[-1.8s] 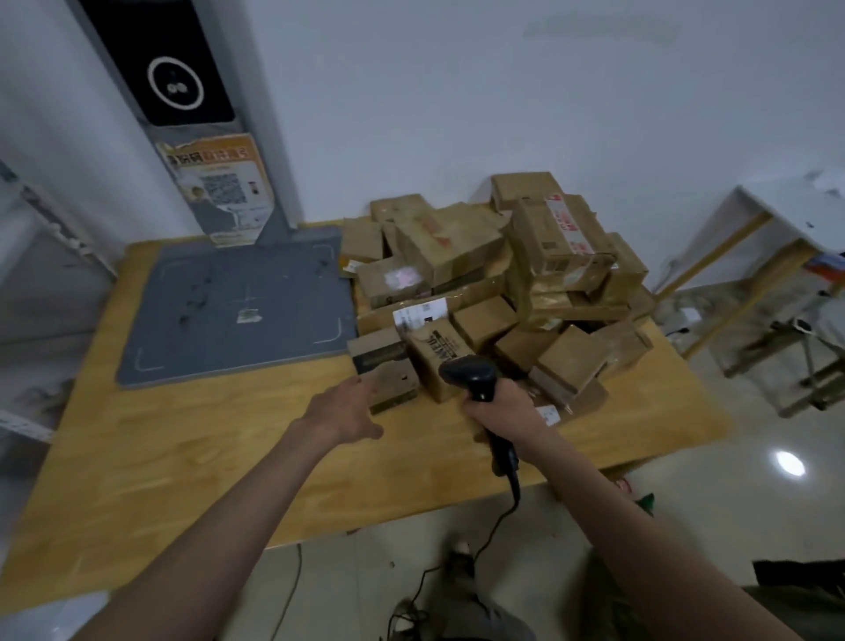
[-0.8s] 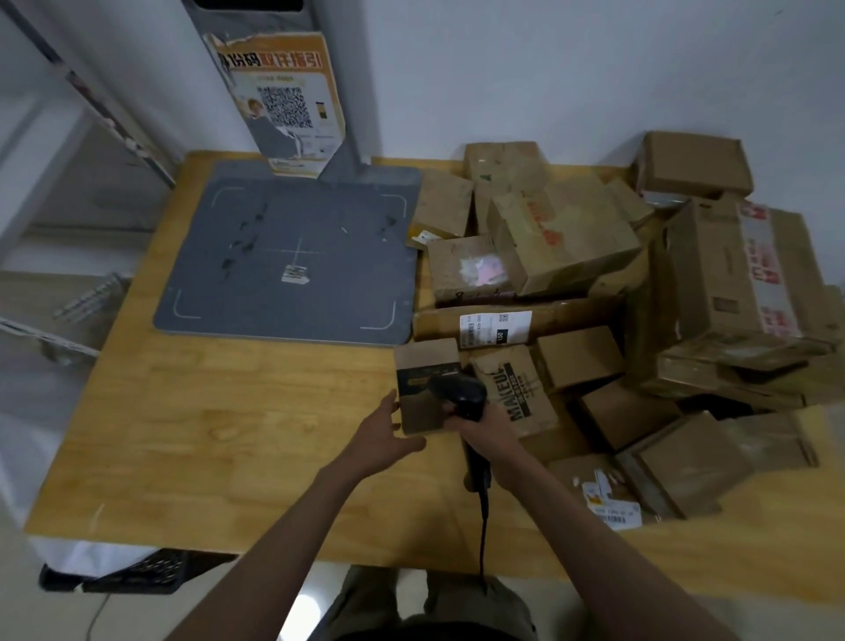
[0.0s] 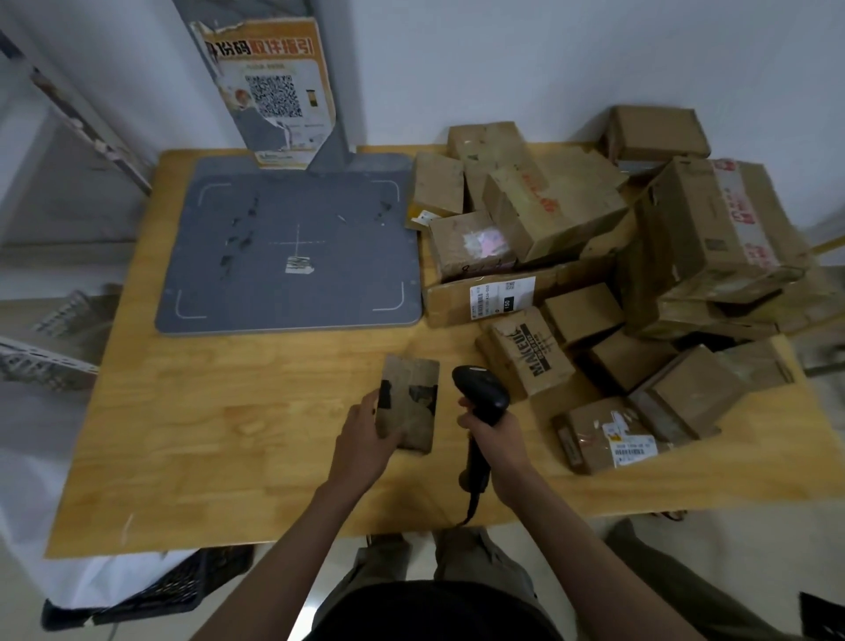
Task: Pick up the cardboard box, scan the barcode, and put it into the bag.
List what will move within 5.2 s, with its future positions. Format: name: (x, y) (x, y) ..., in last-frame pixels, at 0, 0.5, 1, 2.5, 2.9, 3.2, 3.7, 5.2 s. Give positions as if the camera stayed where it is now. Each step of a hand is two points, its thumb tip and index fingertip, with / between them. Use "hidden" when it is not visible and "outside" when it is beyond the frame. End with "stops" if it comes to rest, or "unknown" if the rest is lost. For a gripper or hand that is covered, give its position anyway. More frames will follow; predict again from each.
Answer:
black handheld barcode scanner: (483, 400) (442, 400) (470, 417) (466, 403) (519, 471) (640, 586) outside outside
small cardboard box with black tape: (408, 400) (384, 397) (379, 398) (384, 394) (459, 431) (565, 503) outside hidden
left hand: (406, 429)/(383, 389) (400, 438)/(363, 386) (379, 432)/(342, 386) (385, 429)/(349, 386) (448, 472)/(431, 408) (551, 573)/(550, 472) outside outside
right hand: (458, 418)/(457, 407) (412, 416)/(413, 407) (452, 437)/(452, 419) (438, 414)/(439, 407) (491, 487)/(492, 466) (609, 598)/(613, 578) outside outside

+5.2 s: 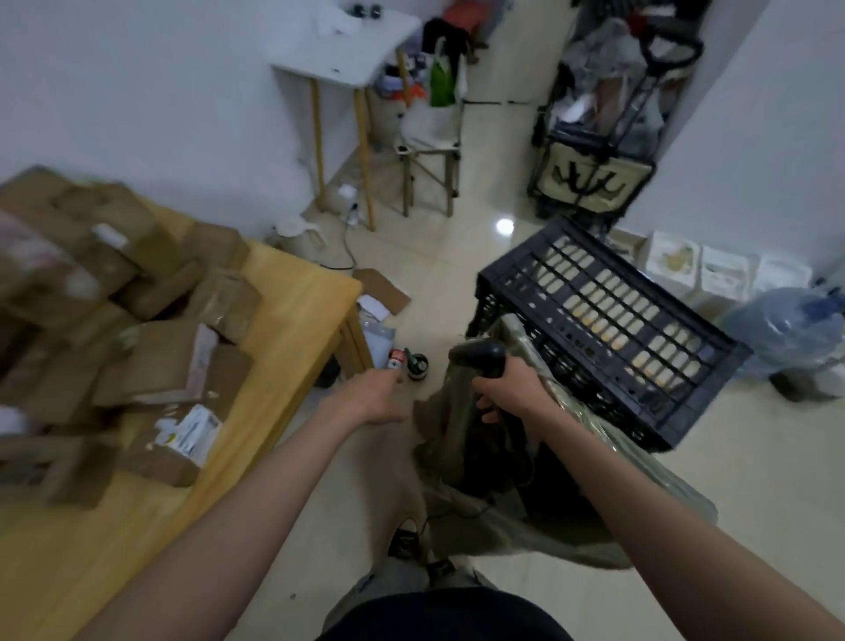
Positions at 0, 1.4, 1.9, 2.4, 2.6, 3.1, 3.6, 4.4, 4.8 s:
black handheld barcode scanner: (485, 363) outside (8, 187) (21, 194) outside outside outside outside outside
cardboard box with red and white tape: (40, 264) (40, 264) (34, 253) (27, 254) (7, 271) outside outside outside outside
left hand: (410, 415)/(401, 383) outside outside (19, 271)/outside outside outside outside outside outside
right hand: (476, 384)/(478, 378) (18, 291)/(14, 280) (23, 223)/(18, 218) (39, 227)/(29, 221) outside outside outside outside outside

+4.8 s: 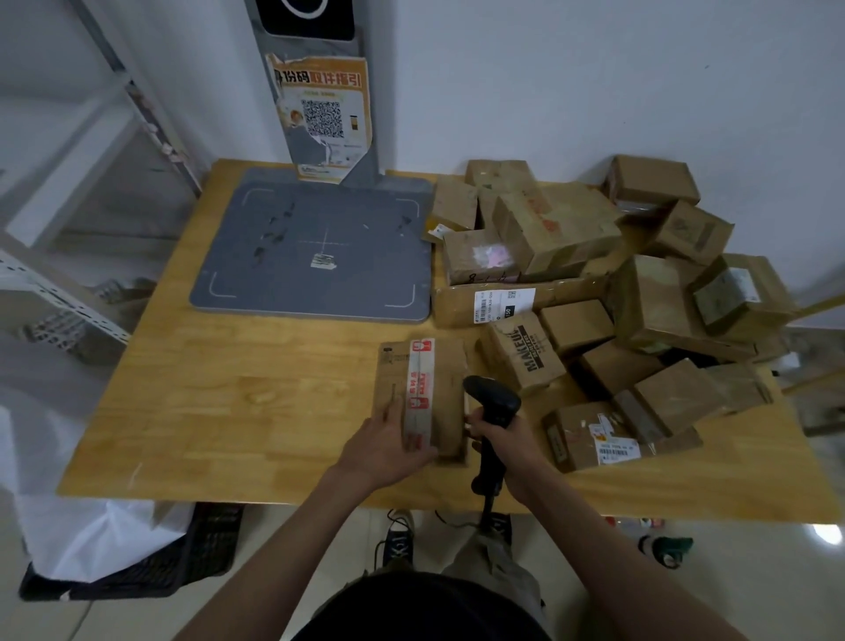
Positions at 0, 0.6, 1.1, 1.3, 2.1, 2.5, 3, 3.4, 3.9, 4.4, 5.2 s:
black handheld barcode scanner: (495, 406) (486, 381) (495, 389) (480, 367) (426, 388) (431, 391) (513, 375) (582, 448) outside outside outside
cardboard box with red and white tape: (421, 398) (424, 390) (430, 377) (415, 382) (389, 394) (391, 395) (428, 405) (509, 479) outside outside outside
left hand: (442, 447)/(402, 390) (417, 425)/(402, 388) (430, 440)/(372, 379) (408, 440)/(365, 389) (368, 427)/(359, 354) (365, 432)/(356, 357) (383, 442)/(381, 365) (442, 493)/(453, 406) (583, 633)/(632, 534) outside outside
right hand: (466, 425)/(469, 424) (458, 405)/(464, 397) (469, 420)/(472, 412) (474, 399)/(474, 396) (442, 402)/(424, 378) (444, 405)/(435, 386) (510, 405)/(511, 394) (564, 479)/(569, 471) outside outside outside

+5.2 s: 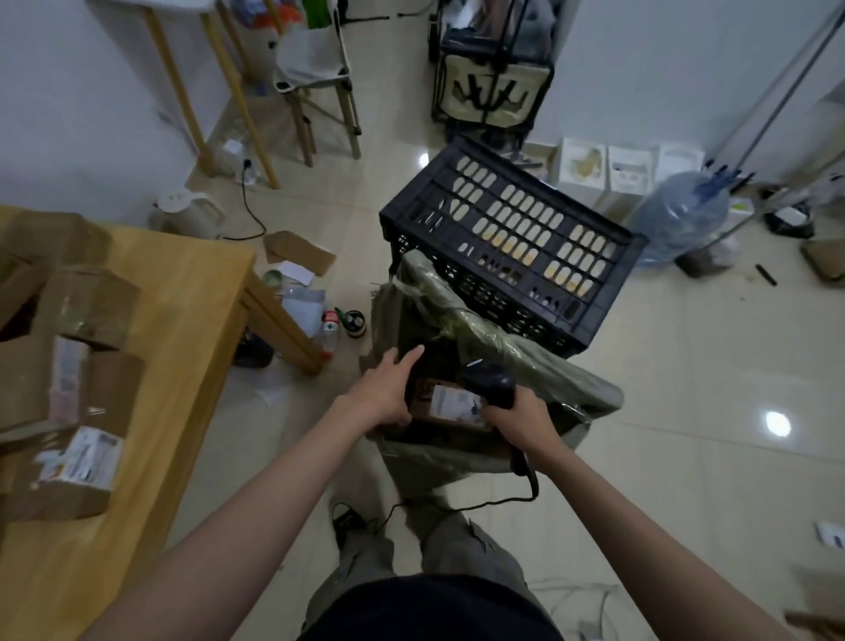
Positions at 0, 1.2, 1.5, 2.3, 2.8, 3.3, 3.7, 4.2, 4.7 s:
black handheld barcode scanner: (492, 387) (93, 418) outside outside outside outside outside outside outside
cardboard box with red and white tape: (449, 404) (348, 485) hidden hidden hidden hidden hidden hidden hidden
small cardboard box with clear tape and white label: (42, 383) (42, 383) (42, 383) (20, 397) (28, 398) outside outside outside outside
left hand: (403, 425)/(420, 345) (42, 579)/(5, 538) outside outside outside outside outside outside outside
right hand: (485, 412)/(488, 406) (124, 440)/(129, 446) outside outside/(3, 391) (0, 397)/outside outside outside outside outside

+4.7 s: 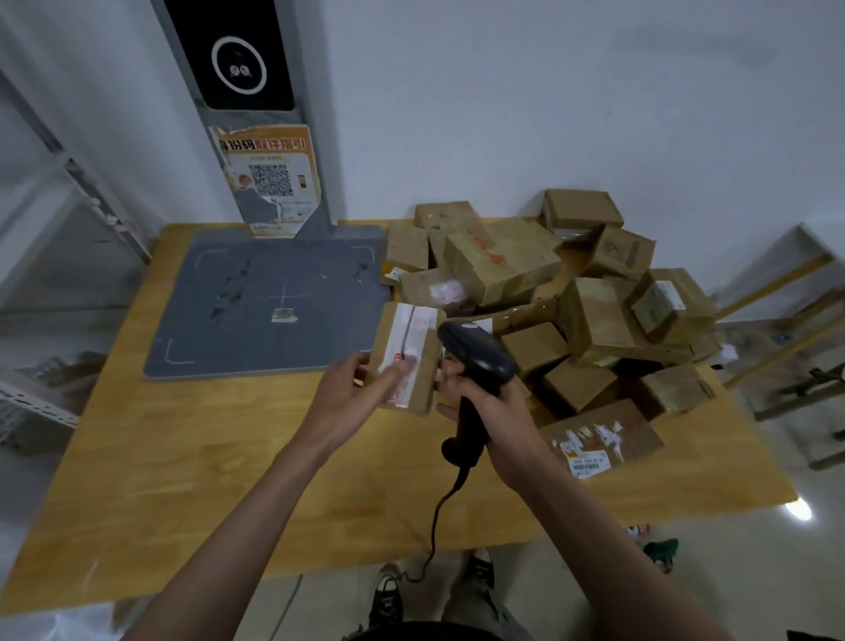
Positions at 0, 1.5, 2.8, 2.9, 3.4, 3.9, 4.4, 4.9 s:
black handheld barcode scanner: (479, 362) (478, 402) outside outside outside outside outside (775, 586)
small cardboard box with clear tape and white label: (407, 355) (381, 315) (788, 640) outside outside outside hidden hidden
left hand: (408, 359)/(396, 361) (389, 348)/(349, 318) outside/(734, 617) outside outside outside outside (641, 559)/(634, 495)
right hand: (446, 383)/(447, 363) (444, 422)/(445, 392) outside outside outside outside outside (748, 609)/(743, 602)

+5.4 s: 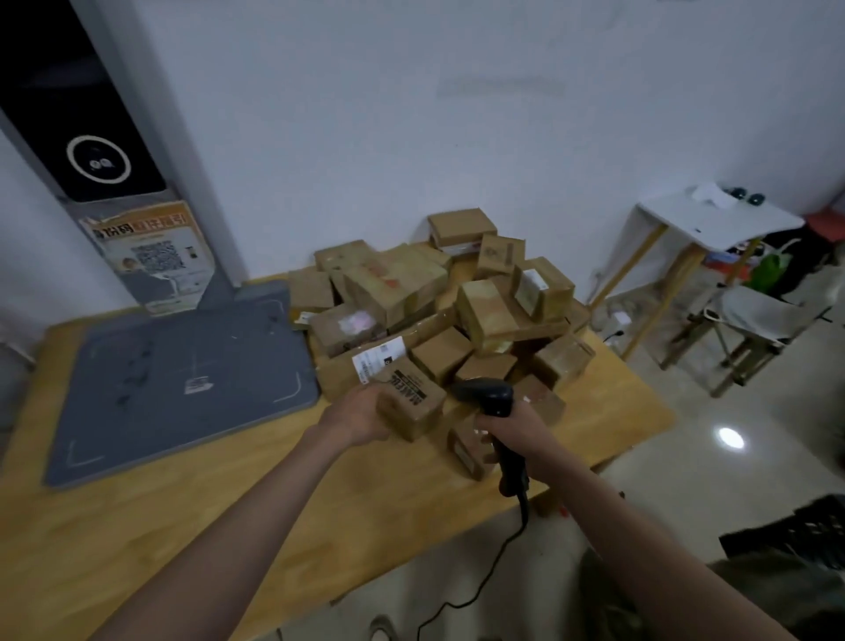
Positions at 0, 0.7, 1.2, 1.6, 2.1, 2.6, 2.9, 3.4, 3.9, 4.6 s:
black handheld barcode scanner: (490, 400) (455, 374) (444, 366) (431, 361) (421, 342) (419, 340) (421, 351) (420, 356) (397, 337) (360, 373)
cardboard box with black printed lettering: (408, 397) (407, 394) (402, 399) (378, 388) (351, 367) (348, 357) (360, 366) (359, 379) (330, 350) (305, 357)
left hand: (391, 426)/(397, 392) (388, 394)/(375, 357) (401, 391)/(386, 370) (364, 380)/(348, 374) (303, 340)/(315, 356) (274, 329)/(312, 350) (334, 363)/(310, 338) (343, 402)/(312, 325) (312, 385)/(286, 299) (282, 395)/(270, 310)
right hand: (476, 427)/(478, 421) (437, 388)/(442, 392) (427, 379)/(431, 380) (414, 378)/(415, 363) (396, 348)/(395, 344) (391, 343)/(394, 339) (394, 358)/(400, 353) (395, 376)/(399, 363) (402, 362)/(404, 356) (369, 386)/(356, 355)

